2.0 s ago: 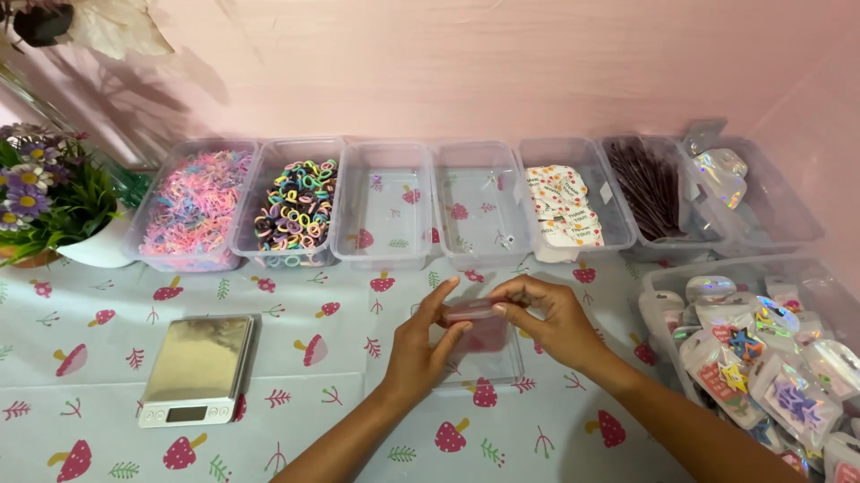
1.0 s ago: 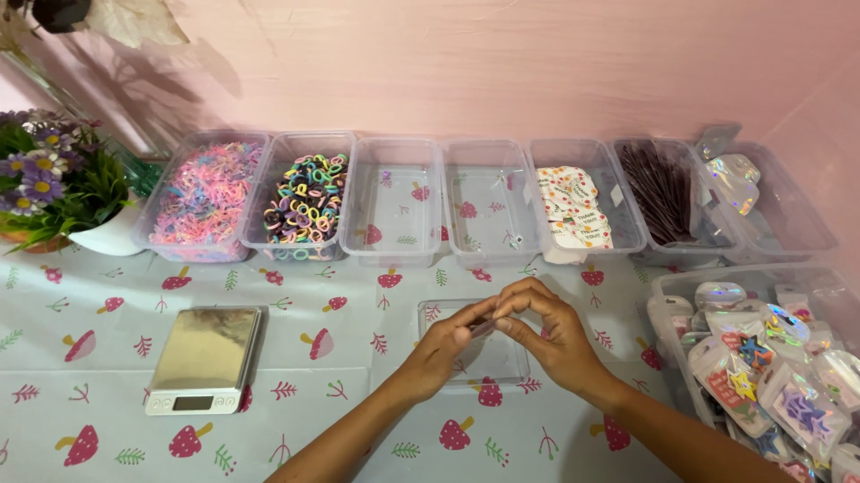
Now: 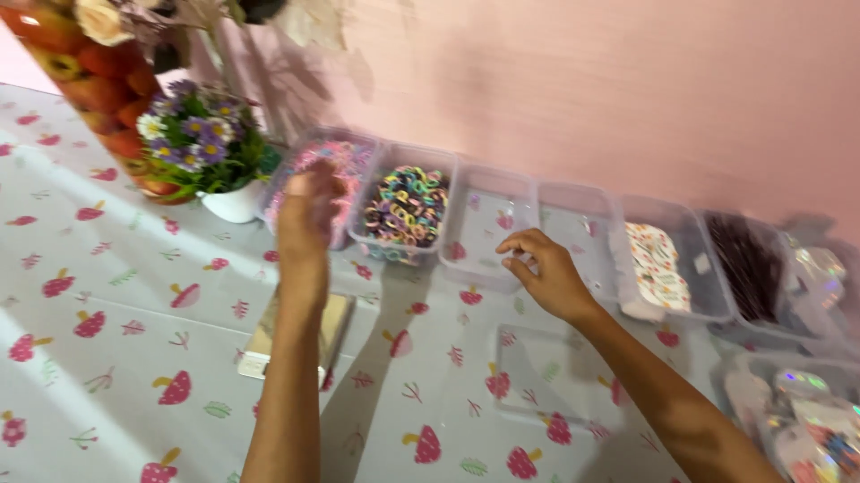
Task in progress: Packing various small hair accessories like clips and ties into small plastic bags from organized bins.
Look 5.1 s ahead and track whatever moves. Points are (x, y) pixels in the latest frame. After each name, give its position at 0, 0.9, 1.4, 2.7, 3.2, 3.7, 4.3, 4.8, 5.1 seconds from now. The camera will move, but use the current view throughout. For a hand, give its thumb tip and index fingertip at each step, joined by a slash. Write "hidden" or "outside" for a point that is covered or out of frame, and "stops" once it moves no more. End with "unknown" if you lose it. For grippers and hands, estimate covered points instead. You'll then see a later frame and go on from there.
small pink zip bag: (327, 199) (248, 209) (397, 308) (398, 269) (380, 260) (399, 265) (423, 231) (409, 233) (417, 236)
clear bin of multicolored hair ties: (406, 205) (406, 205) (408, 198) (524, 181) (498, 240) (496, 222) stops
empty clear plastic bin: (489, 225) (489, 225) (489, 225) (426, 210) (407, 206) stops
left hand: (307, 183)/(331, 168) (175, 178)/(251, 156) (355, 274)/(406, 269) (400, 275)/(391, 251) (390, 265)/(368, 242) (418, 266)/(391, 251) (439, 219)/(429, 211) (382, 191)/(426, 203) (400, 190)/(440, 222)
right hand: (507, 261)/(499, 252) (408, 229)/(399, 218) (396, 249)/(393, 232) (527, 248)/(527, 236) (512, 297)/(507, 295) (503, 280)/(491, 279) (495, 277)/(491, 267) (494, 254)/(489, 250) (532, 305)/(524, 292)

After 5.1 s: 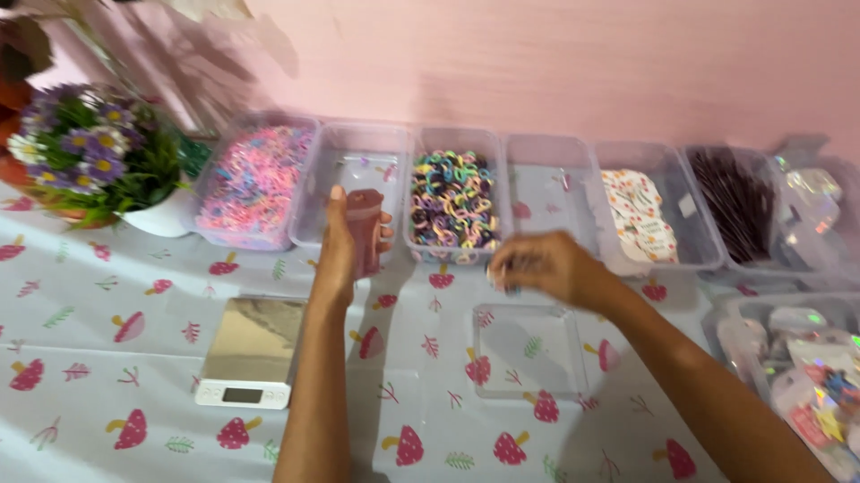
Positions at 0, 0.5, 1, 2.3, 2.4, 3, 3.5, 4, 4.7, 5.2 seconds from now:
small pink zip bag: (363, 231) (375, 238) (458, 271) (438, 343) (436, 343) (434, 344) (433, 340) (433, 340) (441, 345) (448, 348)
black hair tie: hidden (508, 370) (508, 370) (508, 370) (508, 370) (506, 370) (528, 357) stops
black hair tie: hidden (531, 379) (531, 379) (533, 373) (540, 362) (549, 365) (557, 367) stops
light blue hair tie: hidden (531, 345) (531, 351) hidden hidden hidden (535, 328) stops
left hand: (333, 183)/(389, 209) (354, 192)/(395, 211) (443, 233)/(480, 230) (403, 311)/(453, 293) (401, 310)/(452, 292) (399, 310)/(449, 292) (398, 311)/(445, 294) (407, 312)/(450, 301) (413, 315)/(459, 303) (417, 318)/(464, 305)
right hand: (498, 290)/(487, 277) (537, 339)/(520, 333) (537, 358)/(527, 352) (529, 368)/(520, 360) (536, 356)/(529, 351) (517, 372)/(513, 371) (517, 264)/(516, 257) (468, 231)/(450, 220) (491, 263)/(479, 261) (494, 209)/(486, 197)

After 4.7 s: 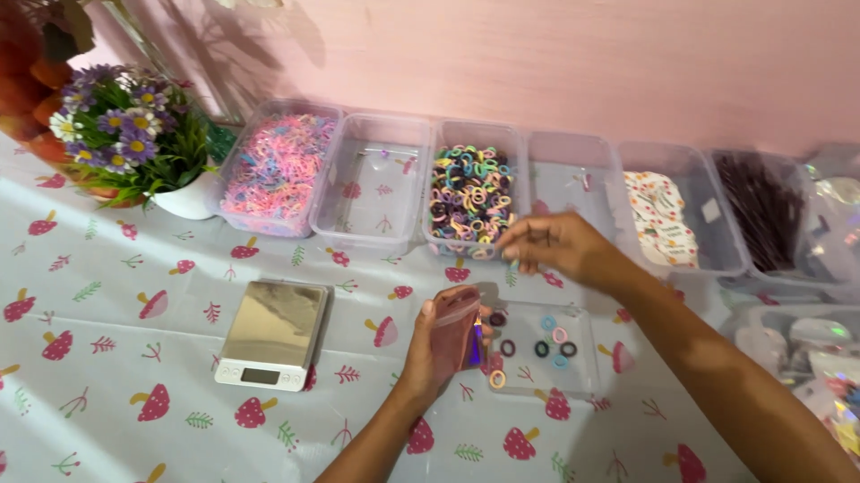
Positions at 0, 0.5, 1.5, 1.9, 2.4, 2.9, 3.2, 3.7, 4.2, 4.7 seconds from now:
small pink zip bag: (456, 331) (462, 335) (511, 391) (540, 421) (536, 415) (542, 387) (518, 359) (521, 324) (523, 343) (530, 363)
yellow hair tie: hidden (516, 193) (544, 374) (553, 387) (543, 370) (528, 362) (520, 357) (507, 350) (511, 363) (524, 378)
light blue hair tie: (560, 361) (560, 361) hidden hidden hidden hidden hidden hidden (576, 338) (560, 352)
left hand: (430, 301)/(475, 292) (434, 304)/(480, 294) (505, 338)/(542, 335) (542, 367)/(584, 386) (532, 355)/(566, 382) (544, 373)/(574, 349) (531, 369)/(540, 328) (516, 296)/(545, 315) (518, 312)/(548, 323) (536, 323)/(558, 355)
right hand: (509, 253)/(497, 251) (514, 200)/(507, 188) (558, 380)/(543, 373) (562, 378)/(552, 374) (558, 373)/(544, 363) (553, 383)/(547, 385) (557, 376)/(545, 372) (566, 354)/(556, 340) (575, 340)/(560, 328) (554, 344)/(547, 343)

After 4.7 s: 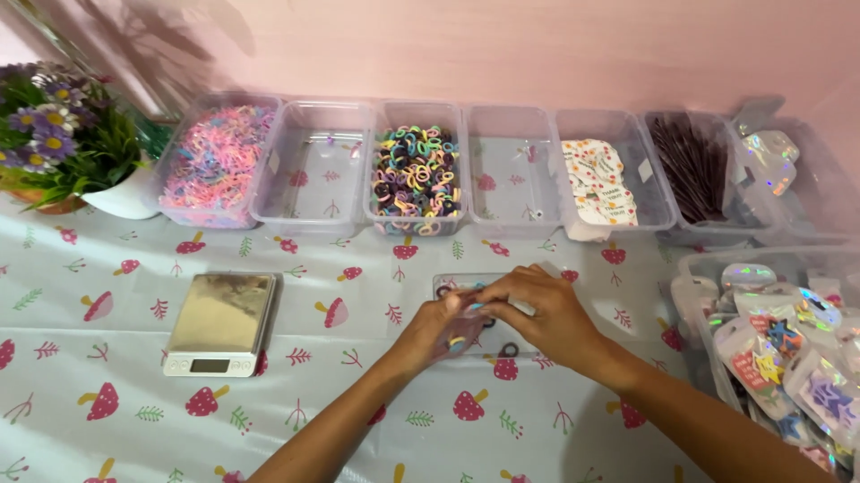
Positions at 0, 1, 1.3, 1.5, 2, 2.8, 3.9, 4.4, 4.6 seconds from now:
small pink zip bag: (461, 326) (454, 310) (441, 303) (445, 306) (461, 323) (462, 312) (416, 289) (419, 297) (424, 297)
pink hair tie: hidden (455, 318) (445, 312) (449, 314) hidden hidden (424, 298) (428, 304) (431, 305)
light blue hair tie: (474, 307) (450, 336) (439, 327) (444, 330) hidden hidden hidden hidden hidden
left hand: (463, 286)/(491, 317) (435, 274)/(474, 288) (419, 270)/(468, 278) (425, 275)/(471, 280) (458, 299)/(486, 295) (447, 293)/(487, 302) (377, 262)/(443, 257) (379, 264)/(442, 258) (385, 262)/(447, 258)
right hand: (483, 305)/(474, 304) (487, 297)/(474, 288) (493, 323)/(486, 319) (496, 317)/(486, 316) (489, 304)/(468, 301) (507, 331)/(501, 333) (478, 310)/(475, 308) (437, 351)/(443, 326) (460, 332)/(456, 327)

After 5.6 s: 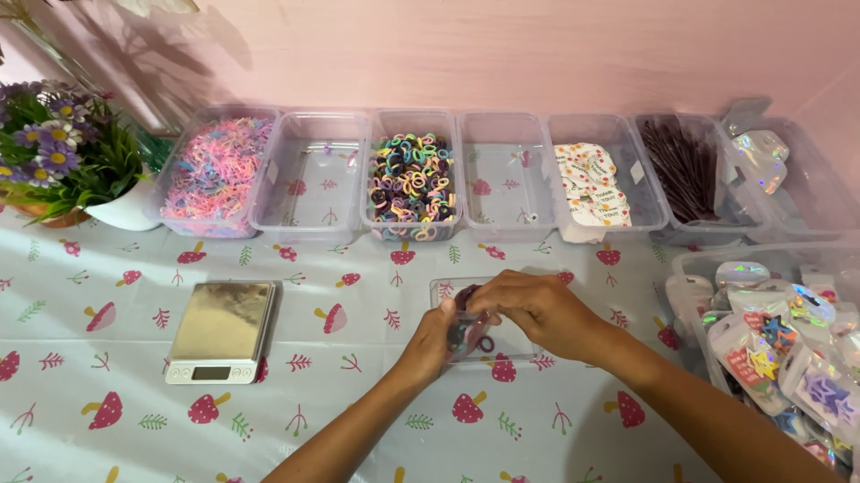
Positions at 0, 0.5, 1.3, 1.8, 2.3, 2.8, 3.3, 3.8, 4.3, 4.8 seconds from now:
small pink zip bag: (466, 323) (471, 328) (443, 303) (464, 315) (458, 325) (457, 323) (454, 316) (447, 321) (451, 317) (457, 314)
floral thank-you card: hidden hidden hidden hidden hidden hidden hidden hidden (586, 194) (538, 225)
peach hair tie: hidden (476, 313) (436, 308) (453, 320) (453, 325) (450, 326) (444, 326) (437, 331) (440, 328) (449, 322)
dark purple hair tie: (486, 343) (486, 343) (483, 342) (473, 325) (461, 304) hidden hidden hidden hidden hidden
left hand: (453, 293)/(489, 322) (466, 299)/(501, 323) (421, 278)/(470, 279) (452, 293)/(483, 292) (451, 302)/(484, 306) (447, 298)/(485, 307) (439, 298)/(478, 296) (431, 301)/(466, 301) (435, 298)/(471, 300) (437, 286)/(478, 293)
right hand: (492, 303)/(473, 313) (481, 303)/(471, 295) (489, 349)/(480, 343) (495, 295)/(494, 297) (479, 308)/(469, 304) (477, 320)/(462, 314) (574, 202)/(567, 197) (607, 171)/(584, 143) (593, 198)/(583, 187) (551, 225)/(541, 213)

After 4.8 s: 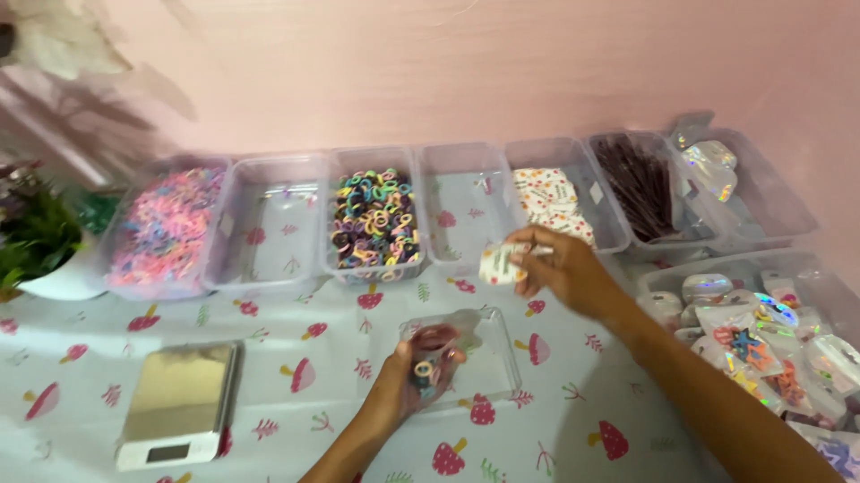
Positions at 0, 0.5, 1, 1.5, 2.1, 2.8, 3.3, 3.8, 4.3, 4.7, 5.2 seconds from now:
small pink zip bag: (430, 361) (440, 374) (441, 380) (443, 384) (437, 384) (439, 384) (444, 385) (451, 387) (456, 392) (458, 374) (457, 369)
floral thank-you card: (504, 263) (461, 346) (459, 353) (451, 364) hidden hidden hidden hidden hidden hidden hidden
peach hair tie: (423, 369) (433, 377) (436, 384) (438, 391) (434, 393) (436, 396) (440, 394) (445, 391) (446, 399) hidden hidden
left hand: (406, 336)/(451, 334) (416, 341)/(463, 341) (426, 358)/(470, 352) (429, 359)/(468, 351) (424, 357)/(456, 350) (424, 349)/(474, 355) (418, 385)/(468, 352) (422, 361)/(465, 380) (421, 360)/(473, 352) (456, 365)/(468, 343) (451, 363)/(461, 348)
right hand: (516, 263)/(505, 249) (479, 341)/(475, 332) (480, 346)/(476, 341) (466, 360)/(459, 360) (466, 367)/(444, 360) (457, 381)/(437, 371) (464, 366)/(450, 361) (458, 379)/(438, 363) (457, 384)/(435, 374) (467, 360)/(454, 346) (471, 360)/(464, 336)

